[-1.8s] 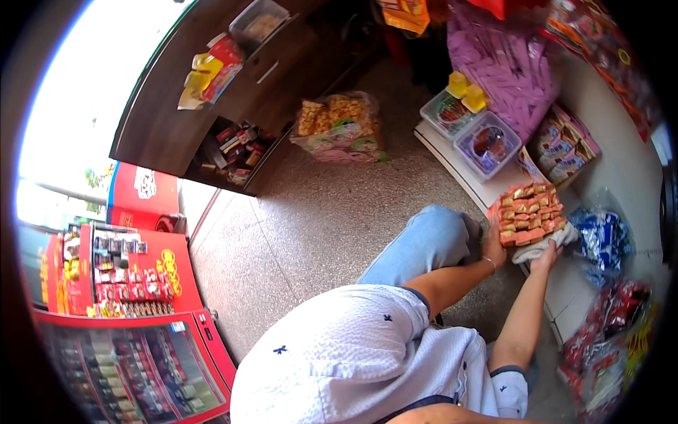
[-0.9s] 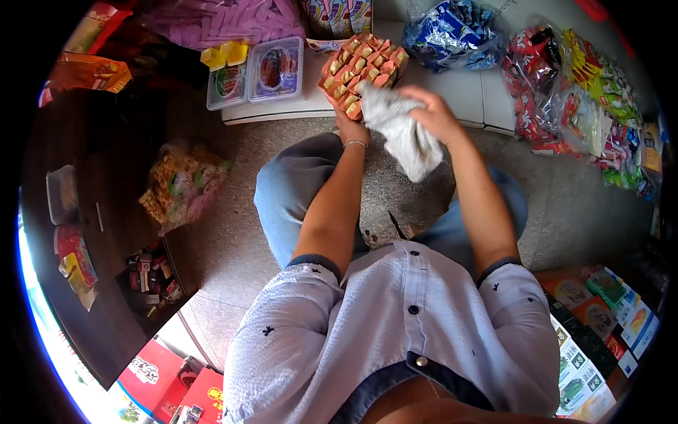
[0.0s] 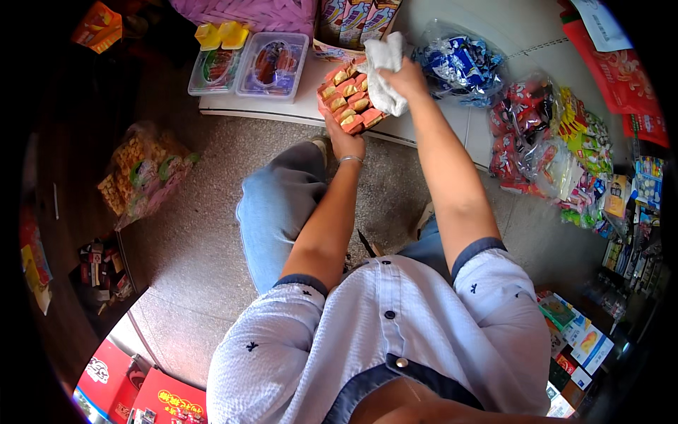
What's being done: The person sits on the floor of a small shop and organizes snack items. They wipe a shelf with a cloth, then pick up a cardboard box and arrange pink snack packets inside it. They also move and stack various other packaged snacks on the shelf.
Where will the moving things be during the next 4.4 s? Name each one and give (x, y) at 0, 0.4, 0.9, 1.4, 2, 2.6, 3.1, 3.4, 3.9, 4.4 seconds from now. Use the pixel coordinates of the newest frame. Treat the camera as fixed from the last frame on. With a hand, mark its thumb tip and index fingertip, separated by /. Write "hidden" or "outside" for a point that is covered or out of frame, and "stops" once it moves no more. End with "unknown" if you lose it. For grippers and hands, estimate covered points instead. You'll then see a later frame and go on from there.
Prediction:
white cloth: (383, 72) (303, 121) (308, 103) (458, 172) (463, 69) (479, 120) (459, 140) (457, 142) (449, 143) (448, 147)
orange box of snack packets: (352, 95) (362, 82) (370, 83) (398, 104) (419, 97) stops
clear bag of blue packets: (462, 64) (462, 64) (462, 64) (462, 64) (459, 58) (485, 78) (462, 69) (459, 70) (499, 88) (472, 76)
left hand: (351, 134)/(318, 113) (349, 134)/(327, 112) (340, 114)/(316, 105) (401, 81)/(387, 49) (416, 64)/(418, 55) (464, 42)/(465, 29) (431, 15)/(434, 18) (446, 20)/(443, 14) (485, 88)/(494, 71) (447, 51)/(456, 31)
right hand: (376, 73)/(390, 60) (325, 102)/(322, 92) (319, 114)/(306, 97) (463, 176)/(456, 164) (456, 77)/(451, 72) (482, 139)/(487, 129) (465, 150)/(469, 139) (462, 153)/(466, 141) (453, 154)/(457, 142) (454, 158)/(456, 147)

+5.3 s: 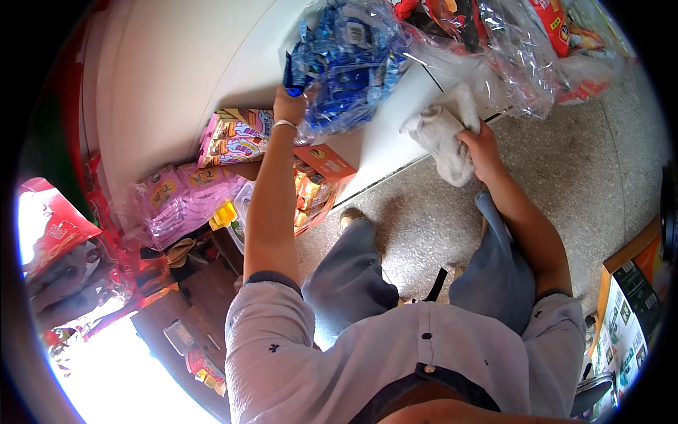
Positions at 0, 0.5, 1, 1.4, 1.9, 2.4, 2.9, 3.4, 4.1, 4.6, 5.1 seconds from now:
white cloth: (445, 136) (409, 130) (366, 126) (368, 66) (399, 49) (440, 114) (500, 127) (491, 119) (471, 127) (454, 97) (338, 67)
clear bag of blue packets: (344, 69) (367, 110) (336, 159) (345, 149) (344, 154) (352, 163) (352, 164) (355, 161) (358, 161) (343, 156) (341, 148)
left hand: (316, 86)/(298, 82) (383, 185)/(366, 168) (365, 207)/(361, 210) (366, 219)/(355, 221) (372, 222)/(349, 207) (367, 215)/(349, 205) (364, 210)/(349, 199) (362, 212)/(348, 199) (360, 210)/(347, 202) (366, 217)/(352, 205) (368, 215)/(351, 206)
right hand: (462, 132)/(459, 117) (406, 129)/(401, 96) (382, 121)/(362, 98) (342, 91)/(334, 87) (407, 54)/(407, 45) (460, 135)/(450, 118) (499, 139)/(493, 121) (483, 134)/(486, 111) (476, 139)/(490, 109) (465, 116)/(467, 87) (328, 88)/(309, 86)

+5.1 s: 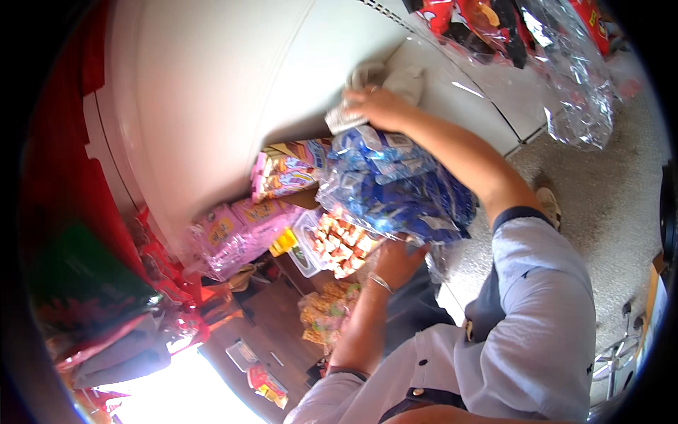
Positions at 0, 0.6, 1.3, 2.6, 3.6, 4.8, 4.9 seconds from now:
white cloth: (376, 89) (394, 63) (370, 3) (417, 39) (483, 82) (520, 95) (520, 95)
clear bag of blue packets: (396, 189) (395, 181) (393, 182) (401, 181) (395, 182) (395, 129) (398, 140)
left hand: (429, 247)/(411, 237) (428, 247)/(411, 236) (432, 245)/(418, 243) (430, 249)/(416, 233) (448, 221)/(432, 212) (341, 176)/(351, 179) (338, 180)/(351, 188)
right hand: (370, 114)/(351, 114) (391, 65)/(376, 55) (360, 24)/(360, 3) (423, 44)/(413, 38) (442, 106)/(423, 69) (439, 60)/(437, 71) (447, 61)/(452, 64)

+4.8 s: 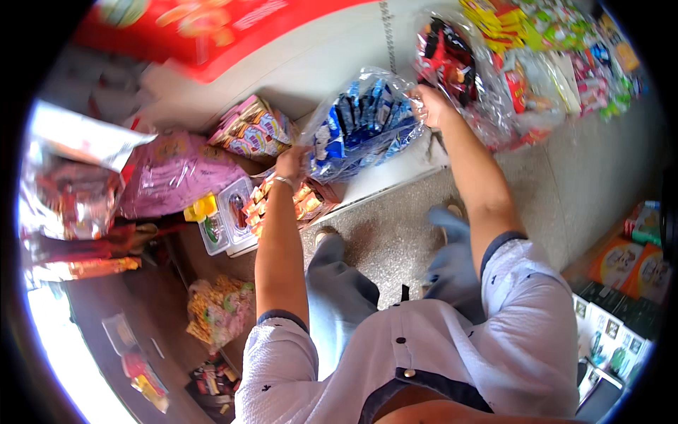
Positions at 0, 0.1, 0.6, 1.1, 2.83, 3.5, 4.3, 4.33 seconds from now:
clear bag of blue packets: (362, 123) (363, 131) (370, 133) (360, 122) (349, 168) (335, 170) (329, 145) (327, 142)
left hand: (302, 146)/(308, 151) (297, 149)/(306, 158) (288, 148)/(293, 152) (326, 154)/(306, 137) (323, 159)/(336, 160) (327, 162)/(329, 159) (289, 158)/(284, 160) (287, 153)/(282, 155)
right hand: (411, 91)/(407, 97) (416, 93)/(416, 98) (384, 96)/(385, 82) (383, 142)/(380, 132) (391, 134)/(388, 119) (411, 179)/(407, 166) (392, 113)/(399, 98) (389, 102)/(398, 87)

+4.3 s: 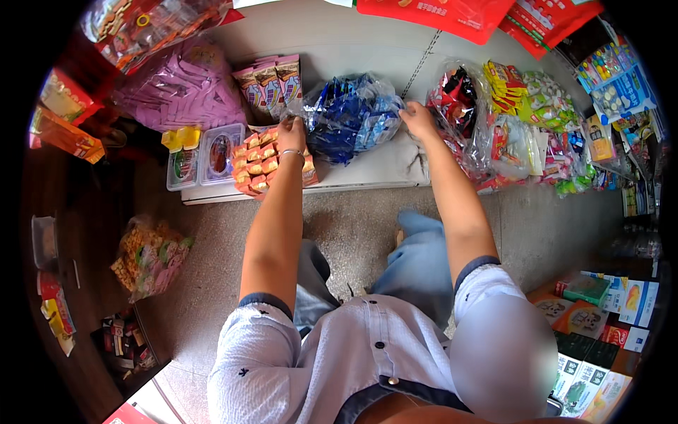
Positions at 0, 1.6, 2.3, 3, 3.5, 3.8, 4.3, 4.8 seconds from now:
clear bag of blue packets: (352, 116) (378, 209) (338, 218) stops
cardboard display box: (269, 93) (269, 93) (269, 93) (269, 93) (277, 104) (279, 95) (288, 97) (347, 104)
bunch of pink snack packets: (269, 86) (269, 86) (269, 86) (272, 107) (279, 95) (278, 86) (287, 87) (347, 92)
left hand: (298, 116)/(288, 119) (345, 176)/(339, 176) (311, 189)/(313, 179) (261, 112)/(262, 97) (256, 83)/(261, 63) (247, 99)/(247, 80) (263, 118)/(258, 99) (299, 147)/(296, 124)
right hand: (399, 112)/(408, 105) (427, 198)/(425, 198) (379, 222)/(381, 216) (276, 108)/(272, 91) (282, 76)/(280, 58) (309, 89)/(322, 69) (334, 111)/(334, 108) (373, 111)/(371, 115)

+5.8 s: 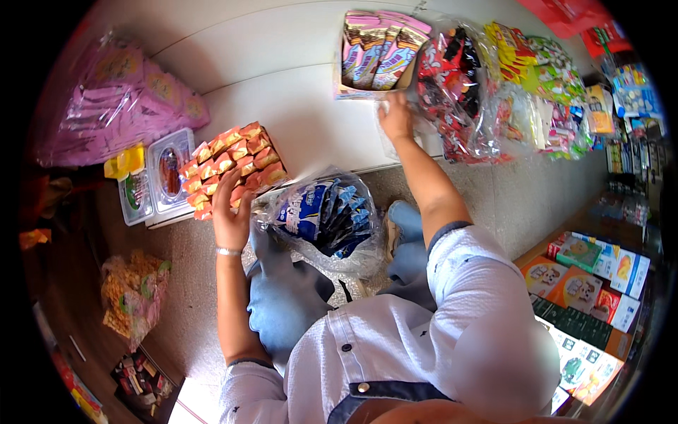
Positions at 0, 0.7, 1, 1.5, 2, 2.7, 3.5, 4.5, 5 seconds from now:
white cloth: (411, 136) (464, 171) (528, 103) (522, 110) (522, 110) (522, 110) (522, 110) (526, 103) (364, 355)
cardboard display box: (376, 64) (376, 64) (376, 64) (372, 61) (390, 105) (392, 117) (396, 115) (439, 116) (439, 116)
bunch of pink snack packets: (379, 50) (379, 50) (379, 50) (377, 48) (395, 97) (399, 106) (404, 97) (437, 105) (437, 105)
clear bag of yellow snacks: (135, 295) (135, 295) (135, 295) (135, 295) (135, 295) (122, 293) (175, 296) (205, 263) (223, 416)
left hand: (247, 192)/(238, 174) (254, 213)/(250, 194) (359, 230)/(364, 197) (368, 221)/(372, 202) (337, 218)/(335, 201) (138, 305)/(124, 308) (196, 281)/(197, 282) (218, 275)/(196, 260) (363, 372)/(312, 317)
right hand: (381, 109)/(387, 96) (510, 181)/(512, 157) (557, 118)/(570, 109) (372, 103)/(372, 87) (400, 140)/(399, 130) (421, 120)/(422, 95) (390, 137)/(390, 122) (543, 121)/(545, 121) (374, 400)/(397, 374)

